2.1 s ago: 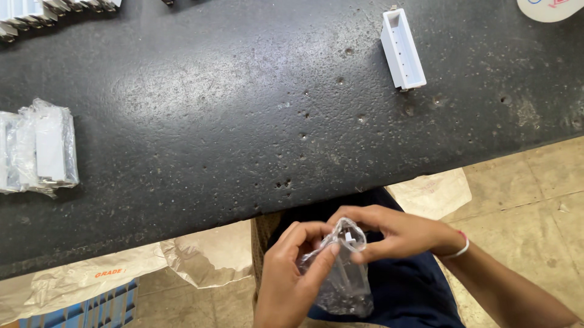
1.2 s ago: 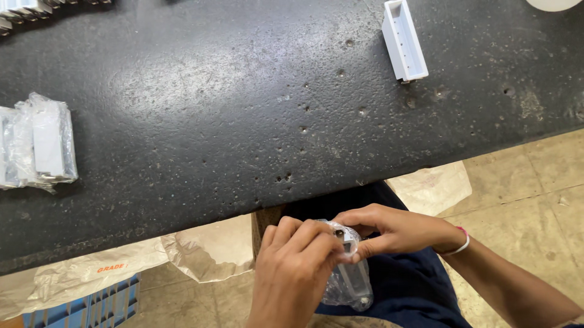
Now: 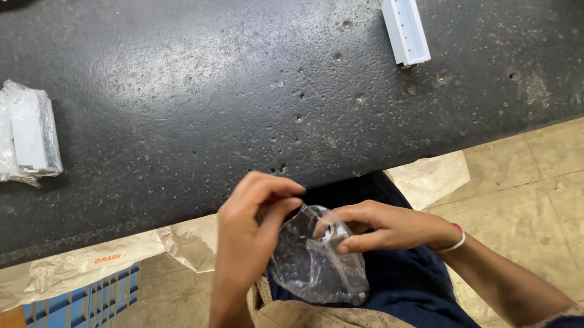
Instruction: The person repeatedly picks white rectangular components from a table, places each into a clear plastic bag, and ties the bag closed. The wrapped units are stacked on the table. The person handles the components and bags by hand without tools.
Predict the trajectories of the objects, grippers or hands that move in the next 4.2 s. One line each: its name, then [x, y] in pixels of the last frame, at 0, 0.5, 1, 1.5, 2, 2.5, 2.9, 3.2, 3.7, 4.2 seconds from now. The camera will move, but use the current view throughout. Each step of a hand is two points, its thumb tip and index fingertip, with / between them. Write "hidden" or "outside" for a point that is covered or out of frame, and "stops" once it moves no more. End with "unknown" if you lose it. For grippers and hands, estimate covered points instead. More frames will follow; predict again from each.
white rectangular component in clear plastic bag: [339, 260] [346, 257] [351, 264] [351, 265] [350, 267] [353, 264] [352, 266] [354, 263] [357, 267] [350, 267]
left hand: [302, 206]/[298, 192] [334, 230]/[324, 220] [325, 240]/[312, 225] [294, 289]/[307, 249] [339, 240]/[327, 236] [348, 256]/[339, 235] [344, 252]/[334, 238] [345, 242]/[341, 235] [355, 255]/[351, 240] [343, 254]/[338, 242]
right hand: [339, 251]/[318, 236] [344, 244]/[327, 223] [351, 244]/[332, 229] [363, 242]/[338, 225] [352, 245]/[343, 229] [350, 238]/[352, 229] [345, 239]/[350, 229] [347, 237]/[354, 229] [346, 239]/[346, 235] [337, 238]/[342, 237]

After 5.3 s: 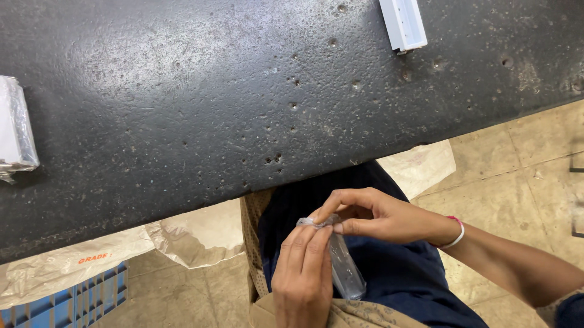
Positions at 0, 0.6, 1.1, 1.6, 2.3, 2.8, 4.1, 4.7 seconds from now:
white rectangular component in clear plastic bag: [340, 260] [340, 259] [340, 259] [343, 263] [348, 265] [331, 210] outside outside
left hand: [326, 242]/[323, 225] [327, 241]/[322, 230] [327, 237]/[315, 231] [331, 251]/[317, 225] [324, 245]/[326, 239] [333, 235]/[303, 179] [14, 146]/outside [210, 178]/[195, 182]
right hand: [339, 231]/[316, 223] [342, 232]/[330, 231] [338, 221]/[333, 214] [346, 249]/[323, 229] [350, 245]/[336, 234] [350, 173]/[338, 151] [359, 188]/[346, 184] [275, 170]/[262, 142]

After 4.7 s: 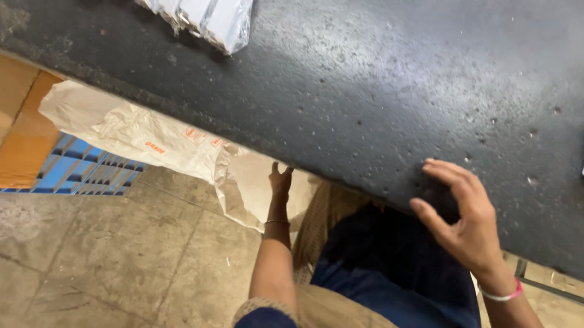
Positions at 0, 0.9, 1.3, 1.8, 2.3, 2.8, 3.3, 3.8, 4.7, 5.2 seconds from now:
clear plastic bag: hidden hidden [272, 199] [413, 187] [433, 197] [446, 193] [467, 197] [411, 160] [424, 166] [432, 163]
left hand: [294, 158]/[277, 151] [252, 209]/[243, 203] [262, 243]/[243, 214] [391, 235]/[392, 199] [378, 188]/[368, 199] [393, 174]/[378, 180] [411, 142]/[401, 138] [385, 118]/[382, 128] [386, 119]/[378, 122] [406, 110]/[394, 112]
right hand: [419, 205]/[429, 176] [413, 200]/[416, 187] [374, 252]/[373, 219] [495, 230]/[450, 204] [508, 208]/[485, 207] [474, 240]/[467, 181] [492, 250]/[466, 180] [542, 246]/[522, 167] [455, 196]/[475, 141] [465, 189]/[464, 164]

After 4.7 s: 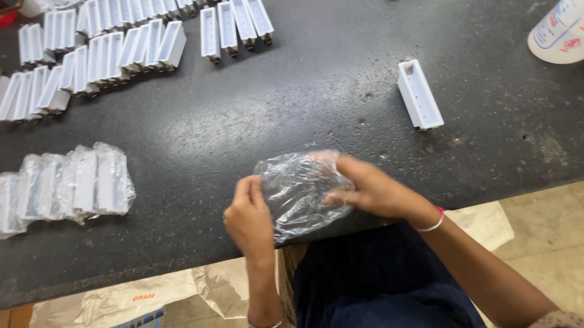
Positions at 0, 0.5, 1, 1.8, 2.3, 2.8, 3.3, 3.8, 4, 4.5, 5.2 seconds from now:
white rectangular component: [420, 95] [420, 95] [420, 95] [409, 98] [389, 199] [333, 191] [329, 205] [329, 200] [334, 204] [326, 198] [333, 206]
clear plastic bag: [301, 193] [308, 186] [305, 184] [317, 186] [297, 196] [334, 196] [335, 197] [339, 194] [343, 194] [340, 192] [339, 199]
left hand: [253, 179]/[256, 182] [260, 165]/[259, 168] [257, 163]/[245, 152] [337, 181]/[298, 147] [329, 181]/[320, 158] [394, 201]/[379, 167] [400, 200]/[388, 169] [406, 187]/[389, 154] [340, 178]/[328, 148] [323, 193]/[298, 155] [332, 184]/[327, 182]
right hand: [332, 202]/[315, 156] [342, 188]/[331, 170] [332, 219]/[325, 149] [415, 126]/[432, 106] [431, 199]/[415, 198] [384, 215]/[373, 216] [381, 230]/[374, 227] [380, 246]/[373, 213] [366, 233]/[361, 209] [365, 219]/[363, 210] [385, 205]/[391, 182]

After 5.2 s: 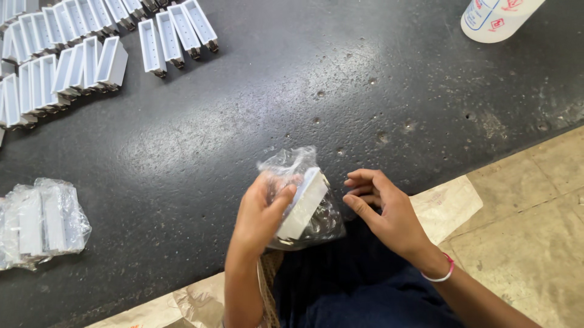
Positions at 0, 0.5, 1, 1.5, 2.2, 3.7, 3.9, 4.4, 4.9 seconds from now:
white rectangular component: [303, 206] [325, 237] [328, 250] [354, 293] [351, 309] [359, 323] stops
clear plastic bag: [303, 200] [315, 231] [321, 246] [345, 287] [344, 305] [357, 317] stops
left hand: [293, 186]/[290, 184] [290, 238]/[267, 232] [349, 297]/[296, 214] [334, 259]/[323, 248] [332, 280]/[324, 276] [345, 299]/[338, 292] [346, 300]/[337, 281] [343, 295]/[325, 278] [342, 292]/[331, 286]
right hand: [348, 200]/[351, 176] [337, 214]/[320, 201] [338, 232]/[320, 215] [350, 267]/[327, 252] [350, 291]/[335, 277] [355, 300]/[345, 286] [357, 296]/[346, 282] [357, 292]/[347, 282] [353, 293]/[351, 288]

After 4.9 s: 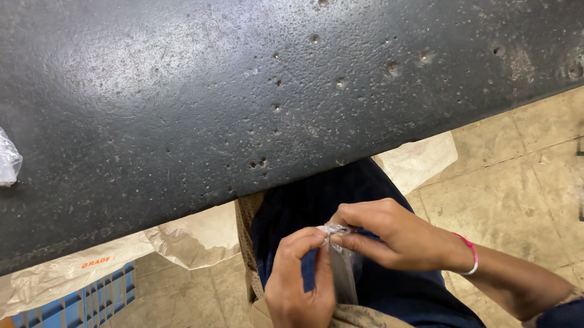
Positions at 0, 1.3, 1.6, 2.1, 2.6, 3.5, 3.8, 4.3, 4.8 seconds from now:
white rectangular component: [341, 268] [334, 267] [335, 268] [340, 270] [343, 271] [337, 265] [346, 242] [20, 118] outside
clear plastic bag: [340, 262] [333, 263] [334, 264] [339, 268] [342, 268] [336, 264] [345, 239] [17, 116] outside
left hand: [326, 240]/[316, 234] [323, 244]/[321, 230] [324, 241]/[315, 236] [331, 248]/[330, 243] [332, 250]/[327, 241] [309, 243]/[322, 220] [351, 274]/[340, 222] [58, 127]/[7, 125] outside
right hand: [338, 241]/[335, 235] [350, 237]/[333, 237] [345, 228]/[334, 232] [345, 245]/[328, 233] [341, 243]/[328, 230] [347, 259]/[338, 247] [363, 231]/[346, 221] [318, 120]/[309, 112] [322, 113]/[316, 110]

